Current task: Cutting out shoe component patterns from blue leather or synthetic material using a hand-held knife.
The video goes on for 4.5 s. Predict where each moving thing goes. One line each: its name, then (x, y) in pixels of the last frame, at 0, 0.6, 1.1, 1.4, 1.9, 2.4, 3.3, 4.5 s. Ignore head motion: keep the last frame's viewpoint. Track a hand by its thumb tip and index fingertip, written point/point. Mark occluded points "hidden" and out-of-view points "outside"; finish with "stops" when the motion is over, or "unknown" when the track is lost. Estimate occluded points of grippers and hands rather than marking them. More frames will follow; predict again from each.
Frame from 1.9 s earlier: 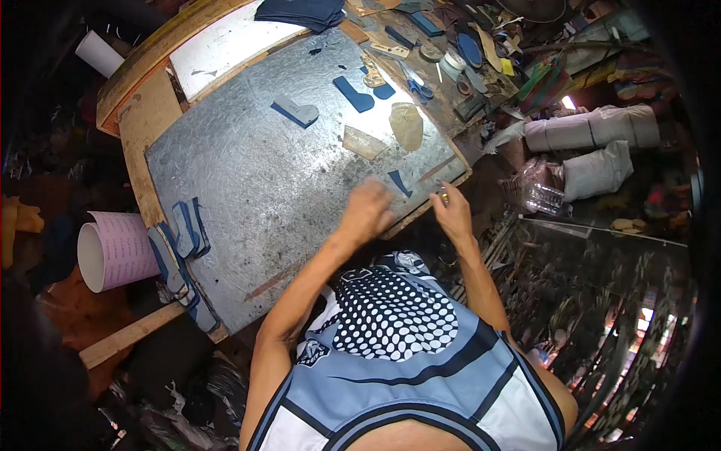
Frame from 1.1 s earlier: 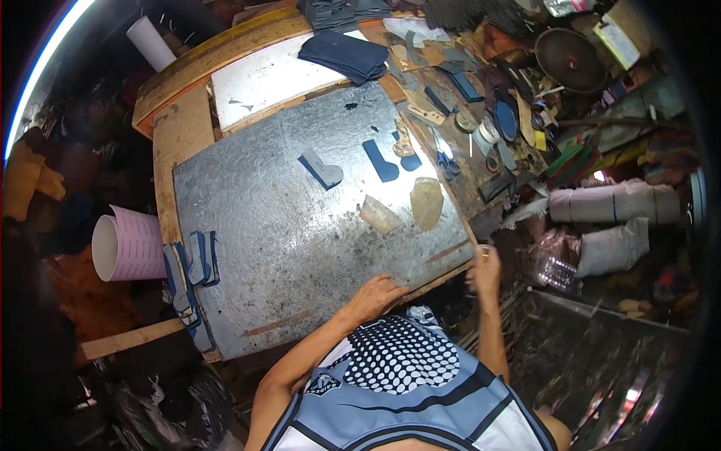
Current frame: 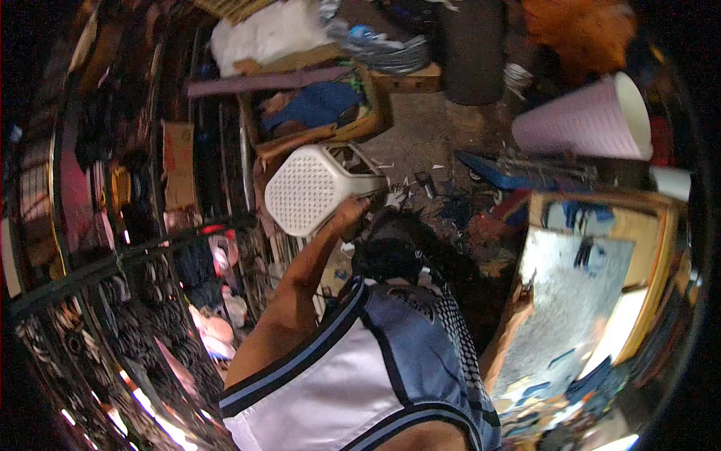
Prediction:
large blue leather sheet: (315, 106) (315, 106) (315, 106) (315, 106) (315, 106) (315, 106) (396, 176) (565, 303)
left hand: (367, 206)/(360, 200) (327, 165)/(296, 182) (333, 178)/(297, 193) (335, 175)/(297, 189) (333, 180)/(291, 189) (336, 177)/(294, 184) (333, 204)/(311, 187) (501, 298)/(512, 285)
right hand: (522, 283)/(530, 276) (496, 179)/(502, 176) (381, 108)/(375, 105) (374, 108)/(370, 106) (370, 112)/(367, 109) (365, 108)/(367, 104) (448, 212)/(448, 194) (605, 359)/(609, 358)

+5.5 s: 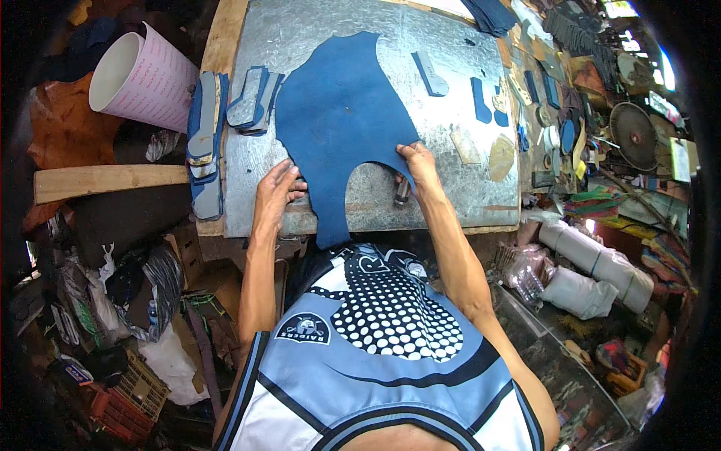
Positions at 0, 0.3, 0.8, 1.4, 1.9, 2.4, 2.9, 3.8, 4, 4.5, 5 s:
small hand-held knife: (402, 189) (424, 134) (400, 194) (451, 99) (444, 123) (435, 152) (425, 184) (386, 173) (381, 174) (412, 207) (351, 135)
large blue leather sheet: (340, 113) (359, 80) (358, 74) (350, 75) stops
tan J-shaped template with writing: (500, 99) (500, 99) (500, 99) (500, 99) (502, 93) (503, 88) (388, 120) (352, 140) (354, 139) (353, 138) (345, 143)
left hand: (297, 169)/(289, 162) (323, 115)/(309, 106) (325, 94)/(308, 75) (391, 194)/(374, 159) (386, 222)/(371, 190) (369, 224)/(358, 199) (338, 187)/(333, 169) (349, 160)/(329, 120) (347, 163)/(328, 121) (346, 165)/(340, 139) (349, 76)/(371, 102)
right hand: (398, 144)/(398, 148) (418, 94)/(415, 96) (392, 193)/(397, 176) (444, 101)/(449, 96) (463, 91)/(478, 94) (492, 96)/(510, 100) (412, 141)/(411, 130) (382, 177)/(381, 161) (378, 179)/(376, 161) (397, 201)/(391, 194) (350, 144)/(350, 132)

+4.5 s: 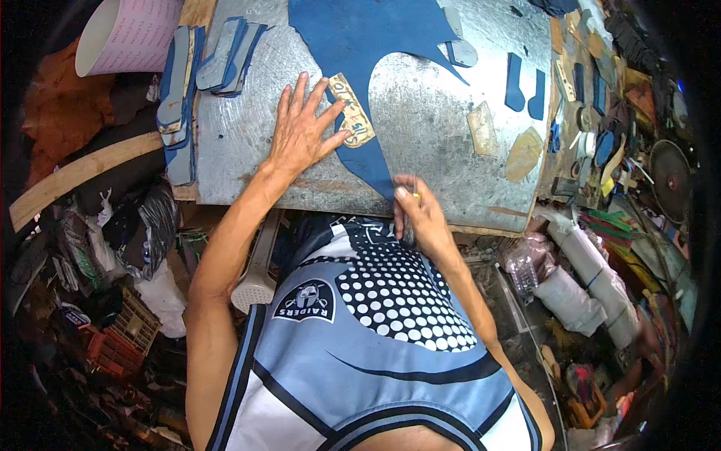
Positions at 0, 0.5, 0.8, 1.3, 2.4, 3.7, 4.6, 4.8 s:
small hand-held knife: (413, 197) (353, 101) hidden hidden (356, 121) (357, 139) (363, 160) (367, 159)
left hand: (345, 134)/(341, 102) (362, 27)/(387, 61) (368, 50)/(422, 68) (389, 69)/(425, 53) (347, 120)/(360, 100) stops
right hand: (397, 189)/(393, 176) (350, 113)/(353, 98) (353, 105)/(350, 90) (351, 100)/(347, 83) (365, 130)/(364, 116) (354, 146)/(368, 131) (359, 161)/(372, 135) (364, 163)/(371, 134)

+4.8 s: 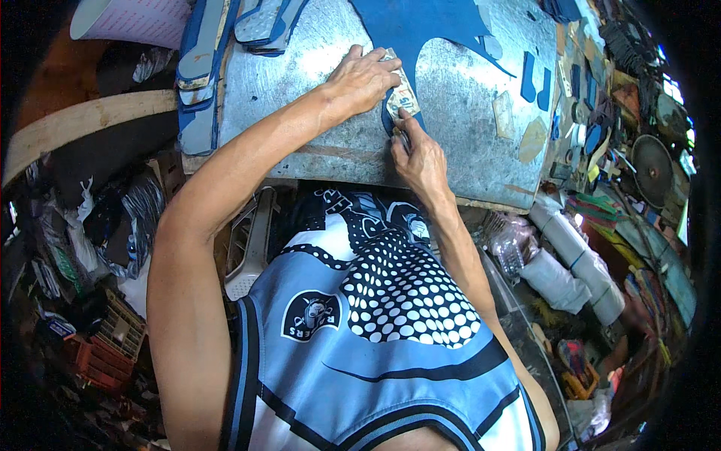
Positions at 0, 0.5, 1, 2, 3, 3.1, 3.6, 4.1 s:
small hand-held knife: (401, 135) (403, 131) (407, 131) (411, 113) (439, 87) (428, 74) (396, 64) (408, 78)
left hand: (377, 91)/(393, 79) (385, 101)/(392, 75) (382, 102)/(387, 77) (387, 103)/(389, 80) (383, 109)/(383, 80) (386, 111)/(384, 77) (389, 115)/(385, 74) (394, 113)/(390, 74)
right hand: (399, 139)/(405, 110) (404, 137)/(402, 120) (413, 142)/(406, 125) (434, 118)/(414, 110) (443, 98)/(429, 85) (430, 87)/(421, 69) (403, 70)/(401, 54) (417, 85)/(412, 70)

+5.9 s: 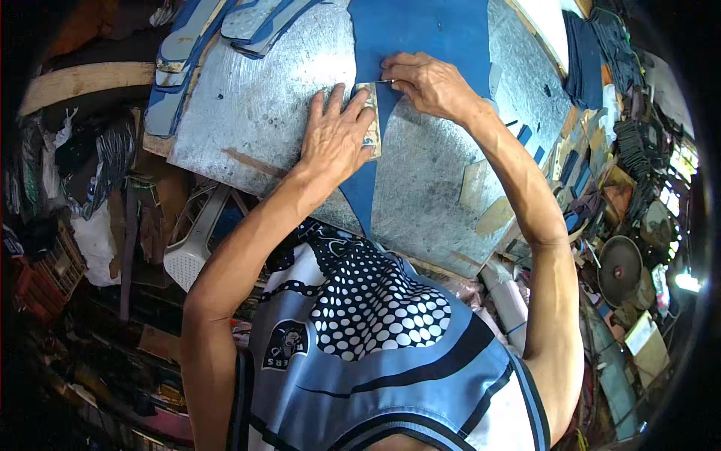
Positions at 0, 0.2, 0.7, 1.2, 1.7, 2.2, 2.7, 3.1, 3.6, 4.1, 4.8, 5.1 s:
small hand-held knife: (389, 81) (391, 77) (434, 123) (387, 129) (520, 183) (523, 172) (464, 94) (478, 92) (502, 114) (471, 117) (459, 201) (505, 112)
large blue leather sheet: (422, 32) (422, 32) (422, 32) (422, 32) (422, 32) (422, 32) (422, 32) (422, 32) (422, 32) (425, 26) (408, 124) (412, 123)
tan J-shaped template with writing: (371, 121) (371, 121) (371, 121) (376, 112) (519, 155) (532, 166) stops
gray J-shaped piece: (495, 79) (495, 79) (495, 79) (495, 79) (495, 79) (495, 79) (491, 81) (498, 83) (509, 98) (508, 107) stops
blue J-shaped leather piece: hidden hidden hidden hidden (485, 105) (485, 105) (498, 95) (508, 86) (511, 97) (524, 121) stops
pointed blue leather offcut: hidden hidden hidden (352, 154) (362, 167) (345, 163) (354, 146) (376, 150) (304, 192) hidden hidden hidden
left hand: (367, 149)/(368, 111) (367, 144)/(368, 108) (352, 181)/(357, 142) (341, 169)/(351, 143) (335, 166)/(345, 142) (323, 165)/(326, 140) (336, 161)/(339, 144) (349, 164)/(356, 150) (281, 229)/(289, 213) (273, 270)/(275, 266) (278, 251)/(274, 248) (322, 116)/(307, 104)
right hand: (398, 83)/(389, 74) (404, 78)/(395, 71) (418, 119)/(429, 106) (379, 131)/(396, 122) (509, 173)/(510, 168) (517, 169)/(517, 168) (459, 100)/(479, 91) (472, 98)/(489, 84) (493, 112)/(504, 99) (464, 89)/(459, 99) (450, 196)/(452, 193) (489, 106)/(504, 110)

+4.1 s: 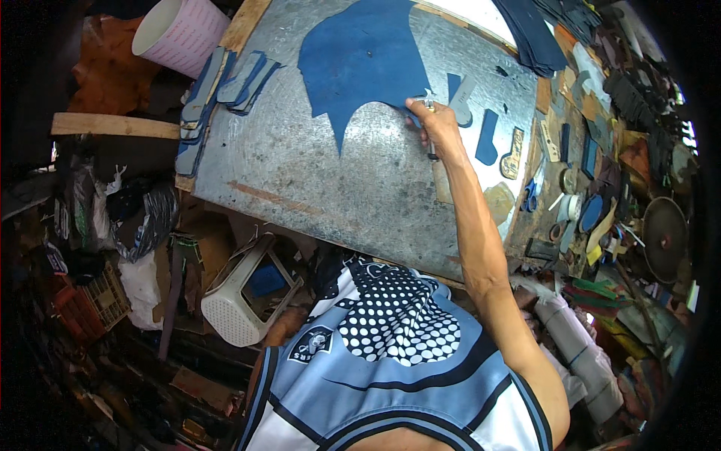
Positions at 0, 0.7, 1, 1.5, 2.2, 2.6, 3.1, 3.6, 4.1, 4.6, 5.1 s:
small hand-held knife: (430, 126) (449, 215) (477, 114) (494, 139) (465, 233) (424, 257) (468, 212) (458, 188) (501, 215) (529, 230) (474, 179)
large blue leather sheet: (363, 62) (375, 151) (380, 150) (370, 147) stops
gray J-shaped piece: (462, 101) (462, 101) (471, 102) (492, 107) (430, 204) (397, 245) (406, 212) (304, 129) (289, 123) stops
rounded tan template: (499, 202) (499, 202) (499, 202) (499, 202) (499, 202) (499, 202) (499, 202) (499, 202) (499, 202) (507, 218) (434, 170)
left hand: (294, 313)/(297, 310) (298, 294)/(295, 292) (297, 158)/(289, 152) (326, 119)/(311, 114) (332, 221)/(309, 180) (366, 243)/(365, 219) (368, 217)/(368, 214) (284, 157)/(286, 152) (292, 143)/(276, 127) (438, 217)/(436, 177) (364, 188)/(354, 153)
right hand: (412, 102)/(415, 114) (435, 211)/(442, 210) (456, 114)/(479, 114) (475, 103)/(484, 112) (469, 193)/(449, 201) (423, 243)/(410, 245) (451, 206)/(460, 202) (447, 194)/(467, 177) (481, 209)/(518, 207) (515, 218)/(530, 217) (461, 161)/(462, 153)

